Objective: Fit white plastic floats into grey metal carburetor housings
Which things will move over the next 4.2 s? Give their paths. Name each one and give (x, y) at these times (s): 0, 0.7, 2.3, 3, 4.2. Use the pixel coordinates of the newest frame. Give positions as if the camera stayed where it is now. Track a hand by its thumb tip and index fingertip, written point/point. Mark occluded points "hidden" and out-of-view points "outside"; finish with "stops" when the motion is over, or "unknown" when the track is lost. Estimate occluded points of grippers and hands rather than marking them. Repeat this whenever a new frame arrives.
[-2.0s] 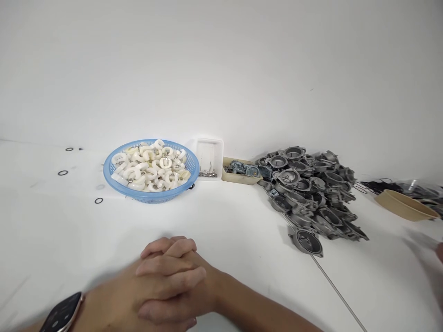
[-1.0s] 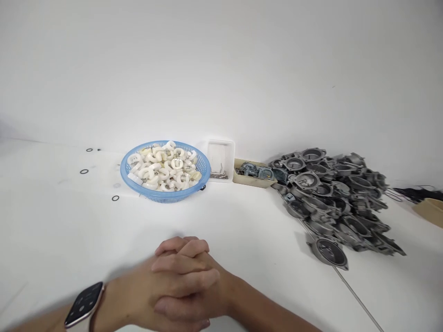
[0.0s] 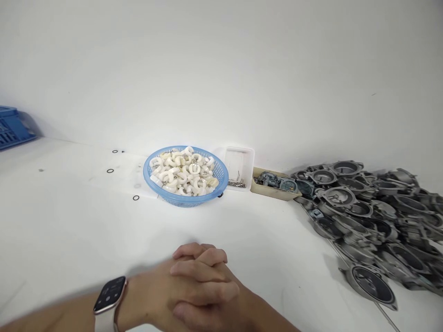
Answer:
left hand: outside/(234, 291) outside/(238, 297) (214, 281)/(202, 274) (214, 292)/(191, 286) (215, 299)/(191, 289)
right hand: (174, 322)/(170, 275) (174, 324)/(169, 275) (239, 221)/(233, 221) (210, 259)/(213, 276) (207, 253)/(206, 269)

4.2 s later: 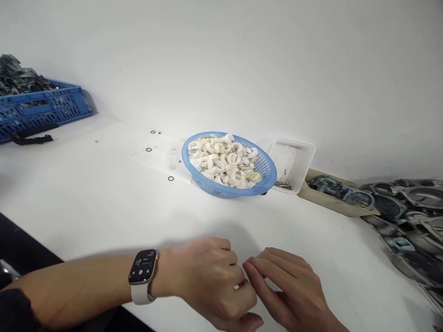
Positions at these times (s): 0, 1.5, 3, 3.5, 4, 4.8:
left hand: (260, 315)/(230, 291) (254, 311)/(225, 286) (255, 319)/(227, 302) (259, 317)/(227, 301) (255, 312)/(228, 296) (256, 316)/(246, 293)
right hand: (253, 260)/(251, 278) (202, 303)/(189, 237) (241, 269)/(245, 288) (243, 270)/(247, 289) (247, 263)/(246, 271) (288, 243)/(262, 244)

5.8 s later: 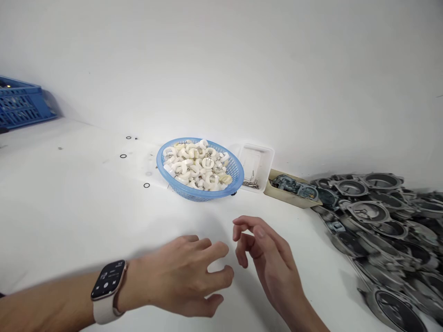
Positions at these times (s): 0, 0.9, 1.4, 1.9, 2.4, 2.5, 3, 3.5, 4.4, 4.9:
left hand: (219, 295)/(226, 275) (218, 298)/(212, 283) (221, 294)/(206, 284) (220, 293)/(203, 284) (219, 298)/(201, 288) (219, 294)/(201, 286) (218, 292)/(202, 284) (219, 290)/(199, 282) (216, 285)/(196, 277) (219, 289)/(201, 281)
right hand: (253, 224)/(233, 224) (242, 229)/(222, 238) (236, 241)/(216, 251) (241, 241)/(219, 247) (245, 239)/(218, 240) (255, 234)/(224, 235) (247, 236)/(216, 241) (245, 254)/(215, 254) (234, 254)/(213, 255) (228, 252)/(209, 250)

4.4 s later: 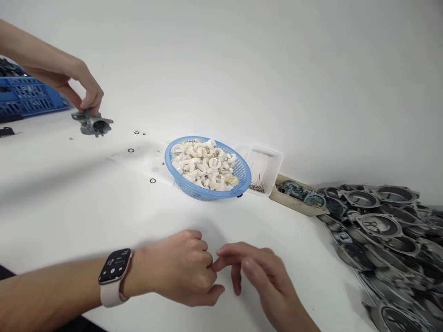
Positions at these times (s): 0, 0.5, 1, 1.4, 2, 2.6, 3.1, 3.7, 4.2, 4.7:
grey metal carburetor housing: (93, 125) (93, 125) (93, 125) (93, 125) (93, 125) (93, 125) (93, 125) (141, 202) (96, 197) (102, 216)
left hand: (219, 285)/(199, 276) (221, 290)/(203, 279) (220, 292)/(203, 283) (221, 295)/(202, 285) (221, 295)/(204, 284) (219, 296)/(203, 284) (223, 302)/(202, 289) (217, 311)/(210, 315) (220, 319)/(213, 312) unknown
right hand: (241, 255)/(218, 255) (234, 253)/(214, 249) (234, 254)/(216, 247) (233, 261)/(213, 251) (232, 252)/(213, 252) (232, 252)/(215, 255) (228, 244)/(216, 248) (174, 204)/(173, 205) (163, 191)/(163, 196) (195, 207)/(194, 210)

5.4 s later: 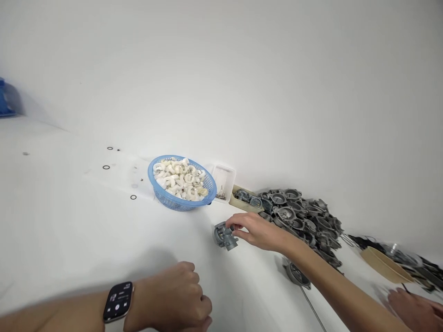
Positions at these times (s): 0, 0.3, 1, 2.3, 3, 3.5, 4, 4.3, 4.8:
grey metal carburetor housing: (225, 236) (225, 236) (225, 235) (226, 235) (225, 238) (226, 242) (202, 254) (191, 262) (194, 260)
left hand: (207, 321)/(192, 308) (206, 317)/(192, 306) (205, 315)/(192, 304) (203, 316)/(191, 306) (203, 315)/(190, 306) (209, 281)/(203, 263) (201, 266)/(197, 251) (192, 272)/(182, 259) (197, 281)/(187, 253)
right hand: (232, 230)/(227, 231) (232, 230)/(225, 230) (231, 227)/(224, 228) (222, 218)/(230, 226) (226, 235)/(223, 225) (231, 236)/(231, 232) (220, 233)/(214, 229) (218, 194)/(215, 195) (195, 176)/(187, 173)

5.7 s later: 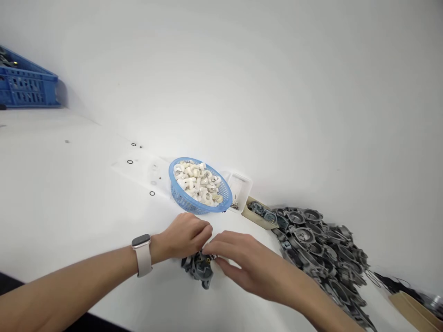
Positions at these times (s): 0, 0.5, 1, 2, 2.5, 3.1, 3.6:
grey metal carburetor housing: (199, 267) (199, 265) (203, 266) (208, 267) (206, 270) (206, 270) (214, 274)
white plastic float: (216, 225) (205, 264) (207, 261) (210, 265) (210, 265) (210, 265) (220, 272)
left hand: (207, 231)/(197, 239) (204, 221)/(200, 236) (202, 218)/(196, 231) (223, 237)/(216, 243) unknown
right hand: (220, 259)/(204, 260) (207, 268)/(197, 249) (194, 274)/(200, 240) (234, 204)/(230, 203) (236, 202)/(231, 201) (242, 203)/(237, 200) (247, 221)/(241, 214)

